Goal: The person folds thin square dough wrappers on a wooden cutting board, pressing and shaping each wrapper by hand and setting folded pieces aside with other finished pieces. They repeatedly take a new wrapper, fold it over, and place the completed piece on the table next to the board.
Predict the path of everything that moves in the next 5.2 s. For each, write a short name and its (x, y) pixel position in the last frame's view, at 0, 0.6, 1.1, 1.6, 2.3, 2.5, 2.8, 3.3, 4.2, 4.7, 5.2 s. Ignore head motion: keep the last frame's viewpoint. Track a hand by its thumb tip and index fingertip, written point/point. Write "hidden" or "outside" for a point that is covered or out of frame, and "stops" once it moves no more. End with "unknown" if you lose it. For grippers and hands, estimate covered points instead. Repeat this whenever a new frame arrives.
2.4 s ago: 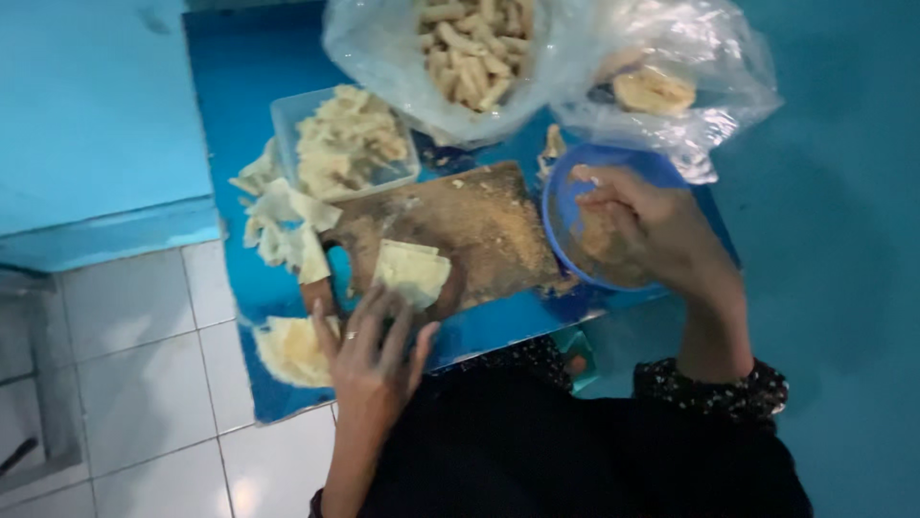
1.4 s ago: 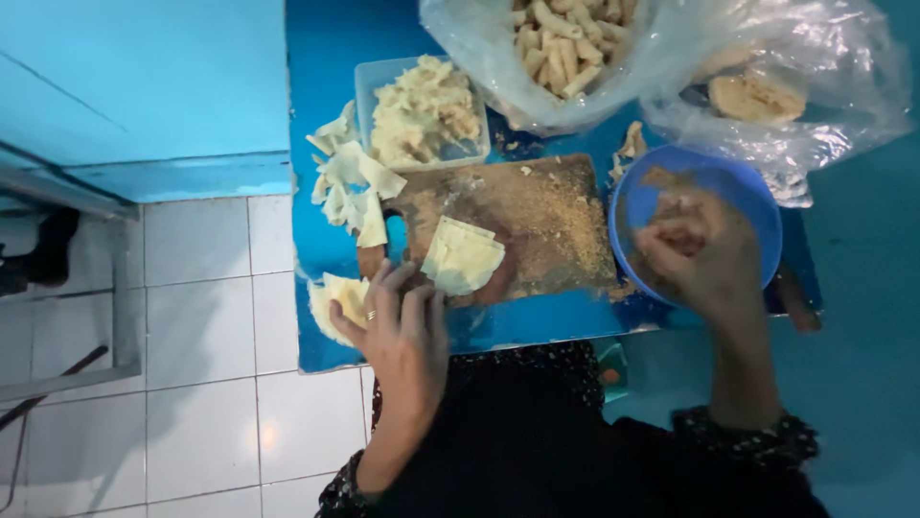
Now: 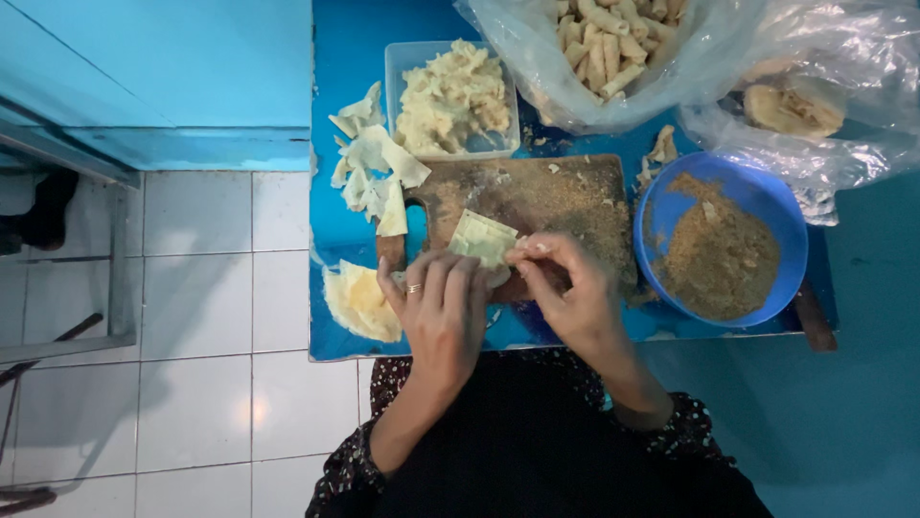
thin pale dough wrapper: (483, 243) (482, 241) (475, 240) (475, 228) (476, 228) (475, 225) (469, 227) (471, 221) (710, 8) (664, 59) (617, 112)
left hand: (481, 272)/(472, 261) (471, 281)/(468, 266) (467, 271)/(461, 262) (472, 254)/(456, 245) (472, 262)/(462, 251) (466, 259)/(463, 238) (470, 264)/(459, 223) (482, 263)/(454, 228) (460, 262)/(460, 249) (453, 268)/(439, 261) (499, 266)/(505, 245)
right hand: (521, 262)/(526, 246) (508, 296)/(499, 261) (496, 256)/(498, 247) (493, 246)/(496, 230) (492, 252)/(491, 235) (488, 249)/(492, 234) (478, 222)/(481, 199) (486, 227)/(481, 203) (684, 30)/(691, 10) outside (647, 93)/(655, 42)

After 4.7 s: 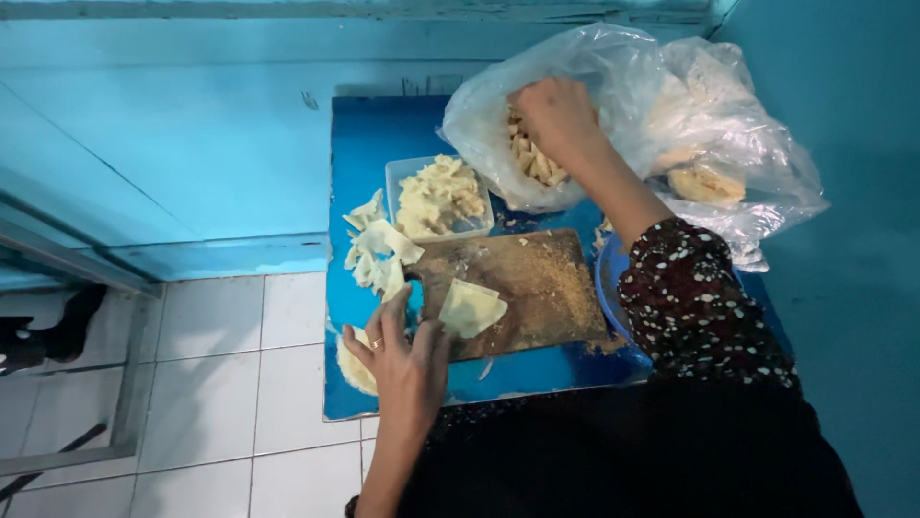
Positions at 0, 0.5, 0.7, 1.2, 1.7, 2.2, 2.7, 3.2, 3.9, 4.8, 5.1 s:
thin pale dough wrapper: (591, 157) (562, 194) (534, 290) (499, 330) (510, 339) (516, 339) (511, 210) hidden hidden hidden hidden
left hand: (450, 335)/(437, 329) (488, 325)/(491, 307) (511, 322)/(527, 302) (491, 338)/(497, 326) (511, 349)/(511, 346) (507, 352)/(506, 352) (504, 224)/(494, 215) (477, 250)/(470, 230) (447, 331)/(434, 326) (463, 326)/(455, 328) (472, 328)/(468, 320)
right hand: (530, 109)/(514, 100) (582, 180)/(579, 146) (553, 298)/(564, 281) (547, 328)/(559, 284) (525, 344)/(519, 308) (535, 328)/(533, 302) (517, 305)/(515, 280) (635, 301)/(638, 273) (641, 317)/(638, 285) (507, 319)/(511, 300) (507, 313)/(513, 299)

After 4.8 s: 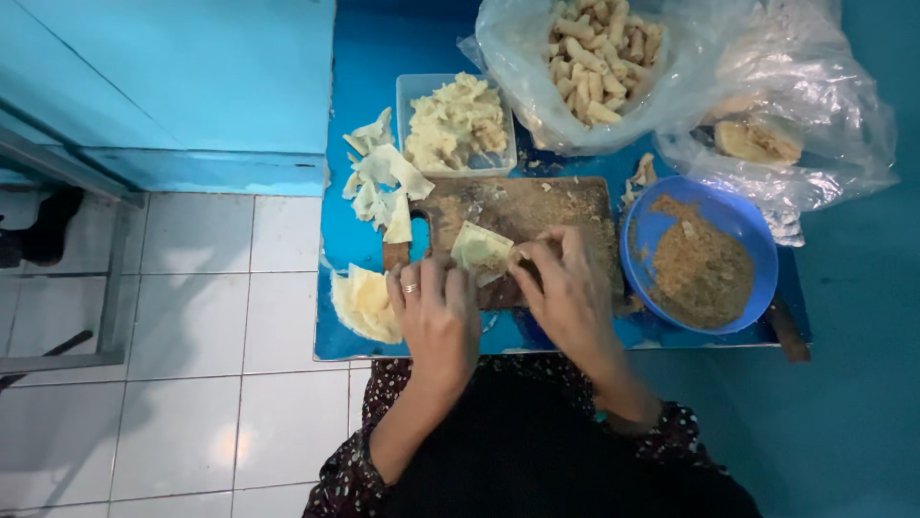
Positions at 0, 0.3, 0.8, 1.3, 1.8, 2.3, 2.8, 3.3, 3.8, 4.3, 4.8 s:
thin pale dough wrapper: (483, 252) (483, 250) (482, 251) (481, 249) (483, 250) (482, 247) (471, 241) (472, 240) (476, 235) (469, 233) (450, 216)
left hand: (469, 273)/(461, 274) (479, 276)/(476, 267) (467, 270)/(465, 256) (464, 294)/(468, 268) (463, 289)/(467, 264) (462, 289)/(467, 267) (479, 285)/(461, 267) (459, 268)/(454, 260) (463, 253)/(455, 240) (459, 255)/(461, 243) (451, 269)/(450, 256)
right hand: (516, 269)/(523, 249) (516, 263)/(526, 249) (510, 264)/(516, 254) (505, 272)/(499, 259) (505, 290)/(499, 261) (506, 288)/(500, 258) (486, 259)/(493, 249) (493, 267)/(488, 251) (482, 245)/(482, 232) (479, 246)/(480, 231) (457, 202)/(476, 188)

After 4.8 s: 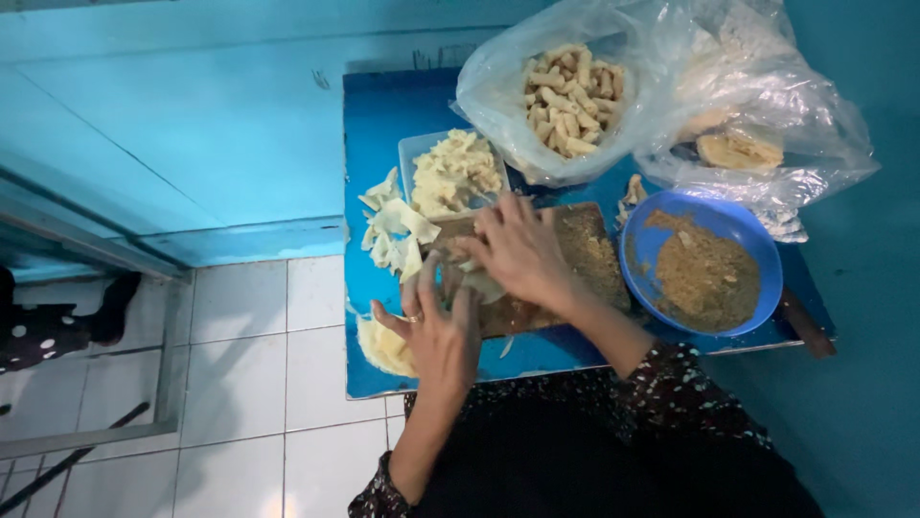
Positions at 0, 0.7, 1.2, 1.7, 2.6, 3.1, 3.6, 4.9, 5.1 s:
thin pale dough wrapper: (482, 283) (482, 283) (482, 283) (517, 252) (492, 294) (486, 294) (483, 288) (476, 278) (478, 275)
left hand: (468, 304)/(465, 291) (468, 299)/(447, 291) (469, 290)/(457, 280) (503, 265)/(496, 250) (469, 306)/(465, 285) (475, 309)/(471, 292) (465, 308)/(467, 292) (473, 298)/(465, 285) (467, 287)/(466, 277)
right hand: (466, 241)/(483, 226) (636, 132)/(641, 92) (665, 317)/(634, 287) (658, 293)/(665, 268) (523, 299)/(527, 281) (511, 301)/(515, 288) (500, 323)/(500, 298) (488, 293)/(492, 280) (483, 285)/(486, 270)

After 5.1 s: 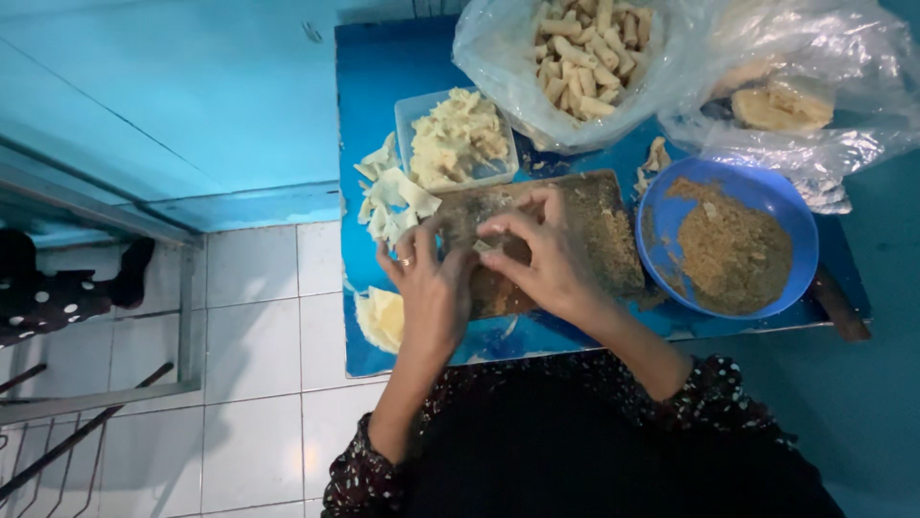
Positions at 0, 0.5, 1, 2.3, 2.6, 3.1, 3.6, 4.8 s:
thin pale dough wrapper: (483, 248) (482, 237) (549, 135) hidden hidden hidden hidden hidden
torn dough wrapper: hidden hidden hidden (499, 267) (477, 269) (492, 276) (502, 270) (398, 234)
thin pale dough wrapper: hidden hidden hidden (502, 281) (473, 274) (465, 272) (371, 316) (471, 284)
pale yellow dough wrapper sheets: hidden (398, 320) (398, 317) (507, 281) (471, 274) (458, 272) (373, 317) (479, 287)
left hand: (471, 261)/(471, 251) (392, 298)/(383, 275) (384, 311)/(369, 280) (498, 297)/(490, 270) (467, 284)/(470, 274) (457, 284)/(457, 268) (359, 323)/(358, 309) (462, 304)/(446, 269)
right hand: (488, 259)/(492, 242) (477, 221)/(488, 202) (554, 137)/(563, 109) (518, 274)/(498, 241) (525, 260)/(529, 225) (517, 280)/(510, 261) (532, 263)/(502, 254) (491, 279)/(482, 271)

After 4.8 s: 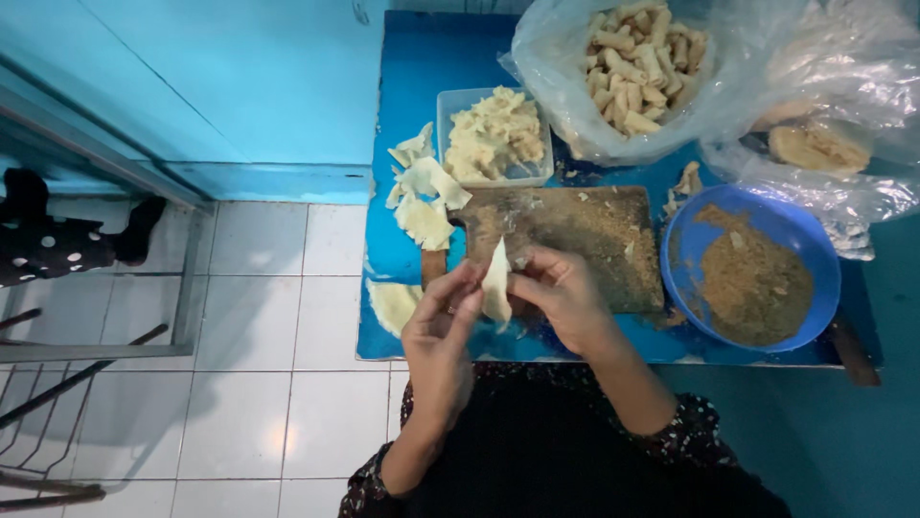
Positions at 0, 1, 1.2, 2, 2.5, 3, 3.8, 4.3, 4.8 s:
thin pale dough wrapper: (497, 281) (509, 264) (519, 256) (519, 256) (519, 256) (519, 256) (519, 256) hidden hidden
pale yellow dough wrapper sheets: (494, 286) (444, 298) (476, 293) (517, 275) (525, 272) stops
left hand: (477, 301)/(464, 264) (426, 292)/(418, 284) (459, 294)/(450, 285) (500, 309)/(505, 279) (504, 315)/(509, 278) (509, 311)/(517, 273) stops
right hand: (506, 281)/(498, 272) (537, 283)/(520, 255) (507, 315)/(512, 252) (534, 267)/(531, 221) (508, 190)/(497, 176) (524, 204)/(519, 172) (545, 195)/(516, 166) (578, 257)/(522, 239) (552, 264)/(505, 249)

